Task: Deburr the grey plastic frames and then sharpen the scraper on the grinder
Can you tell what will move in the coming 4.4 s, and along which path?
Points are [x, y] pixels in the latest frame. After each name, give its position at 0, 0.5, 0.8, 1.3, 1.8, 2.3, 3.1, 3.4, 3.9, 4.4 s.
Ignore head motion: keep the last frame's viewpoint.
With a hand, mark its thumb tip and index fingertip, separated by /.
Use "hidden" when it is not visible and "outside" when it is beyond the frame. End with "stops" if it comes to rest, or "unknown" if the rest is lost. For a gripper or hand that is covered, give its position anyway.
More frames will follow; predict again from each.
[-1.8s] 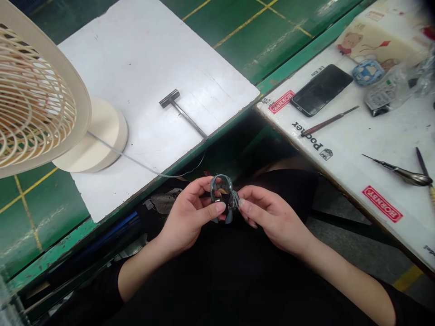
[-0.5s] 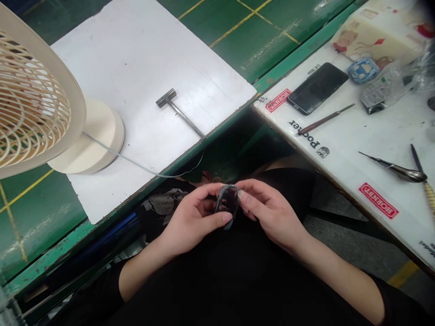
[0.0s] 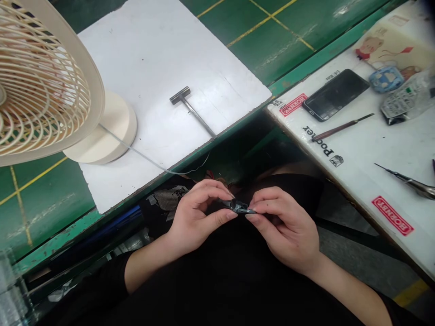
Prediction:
grey plastic frame: [238, 207] [239, 206] [242, 210] [239, 210] [243, 205] [243, 204] [240, 203] [238, 206] [240, 207] [243, 200]
left hand: [237, 213]/[233, 201] [233, 213]/[227, 199] [236, 205]/[235, 195] [238, 206]/[232, 195] [240, 213]/[239, 200] [242, 210]/[238, 197] [231, 195]/[233, 187] [232, 196]/[235, 194] [237, 203]/[236, 197] [245, 216]/[237, 185]
right hand: [248, 212]/[248, 213] [251, 206]/[253, 209] [251, 186]/[252, 195] [249, 187]/[250, 197] [254, 186]/[255, 196] [254, 189]/[256, 200] [255, 189]/[257, 200] [254, 189]/[257, 201] [254, 190]/[256, 199] [252, 189]/[252, 191]

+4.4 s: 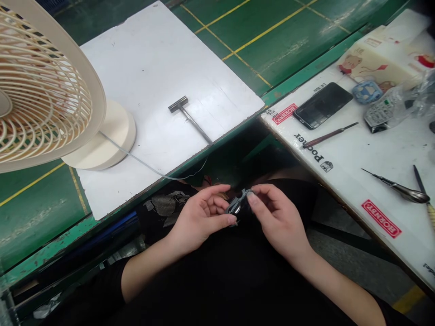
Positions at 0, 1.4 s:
left hand: [240, 220]/[233, 190] [237, 226]/[235, 205]
right hand: [247, 194]/[248, 196] [245, 191]/[249, 210]

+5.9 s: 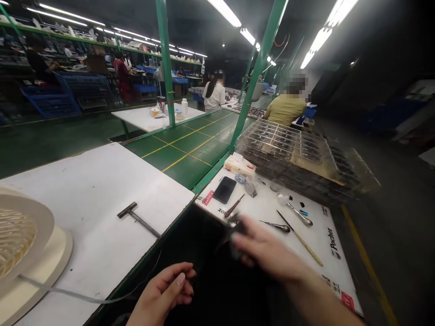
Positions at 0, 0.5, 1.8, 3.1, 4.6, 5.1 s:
grey plastic frame: [231, 237] [186, 298] [186, 293] [168, 297] [176, 301] [176, 297]
brown-handled scraper: [234, 206] [234, 206] [234, 206] [236, 230] [248, 227] [241, 227]
left hand: [185, 268]/[192, 264] [182, 308]/[175, 296] [193, 311]/[188, 272] [163, 303]/[176, 279] [168, 302]/[178, 278] [168, 299]/[179, 276]
right hand: [233, 230]/[234, 219] [178, 299]/[175, 285] [179, 296]/[175, 274] [232, 239]/[233, 226] [249, 232]/[246, 223] [242, 238]/[240, 226]

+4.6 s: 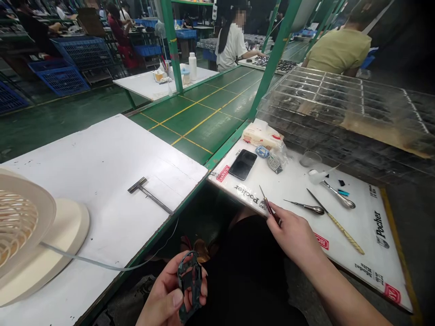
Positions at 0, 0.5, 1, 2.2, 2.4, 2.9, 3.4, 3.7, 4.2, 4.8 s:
grey plastic frame: [190, 285] [189, 283] [160, 301] [153, 315] [152, 315] [156, 314] [158, 314] [160, 308] [162, 306] [166, 305]
brown-handled scraper: [269, 208] [261, 210] [193, 299] [165, 308] [166, 307] [169, 307] [172, 307] [176, 301] [169, 304] [174, 304]
left hand: [180, 290]/[191, 259] [179, 287]/[191, 259] [144, 315]/[161, 288] [141, 325]/[165, 278] [142, 323]/[164, 278] [146, 324]/[166, 282] outside/[165, 279] [152, 316]/[168, 274] [158, 316]/[166, 275] [161, 311]/[175, 275]
right hand: [270, 213]/[266, 203] [264, 222]/[260, 207] [217, 292]/[206, 289] [213, 298]/[187, 295] [213, 299]/[188, 295] [216, 296]/[191, 295] [218, 295]/[194, 295] [218, 292]/[197, 287] [212, 294]/[186, 295] [221, 297]/[194, 295]

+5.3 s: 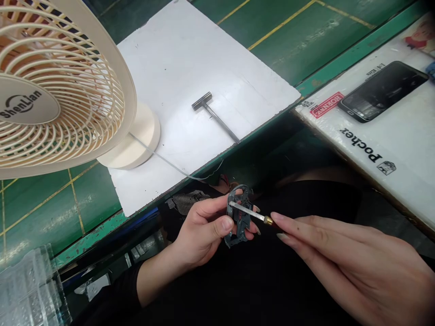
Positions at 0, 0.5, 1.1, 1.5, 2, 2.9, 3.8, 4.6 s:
grey plastic frame: [239, 216] [237, 214] [236, 214] [235, 215] [235, 217] [236, 217] [240, 225] [247, 225]
left hand: [237, 220]/[248, 199] [236, 220]/[249, 204] [235, 221]/[249, 205] [234, 223]/[247, 203] [234, 226]/[246, 202] [235, 226]/[247, 207] [231, 229]/[258, 214] [238, 228]/[259, 210]
right hand: [295, 235]/[268, 222] [295, 229]/[266, 223] [294, 229]/[267, 220] [290, 230]/[266, 224] [283, 232]/[262, 226] [280, 235]/[264, 222] [301, 238]/[272, 223] [304, 238]/[279, 223]

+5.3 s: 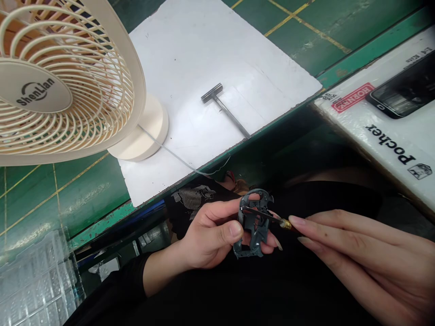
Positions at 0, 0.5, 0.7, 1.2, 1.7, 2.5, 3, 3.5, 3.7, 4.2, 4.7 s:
grey plastic frame: [253, 224] [253, 223] [253, 223] [252, 222] [250, 216] [239, 199] [235, 203] [234, 205] [234, 204] [236, 209] [234, 211]
brown-handled scraper: [290, 225] [289, 225] [289, 224] [288, 224] [285, 224] [283, 218] [276, 218] [275, 220] [274, 219] [276, 220] [275, 224]
left hand: [242, 226]/[267, 208] [242, 226]/[267, 205] [242, 226]/[267, 206] [242, 225]/[265, 204] [244, 222]/[262, 203] [249, 227]/[236, 176] [248, 230]/[229, 180] [247, 226]/[226, 183] [248, 224]/[229, 181] [254, 232]/[232, 183] [254, 234]/[235, 186]
right hand: [314, 239]/[286, 222] [313, 238]/[284, 221] [315, 237]/[286, 223] [317, 238]/[287, 222] [321, 249]/[286, 227] [305, 236]/[284, 214] [299, 237]/[277, 213] [305, 254]/[286, 226] [300, 255]/[286, 227] [300, 246]/[288, 217] [298, 242]/[281, 221]

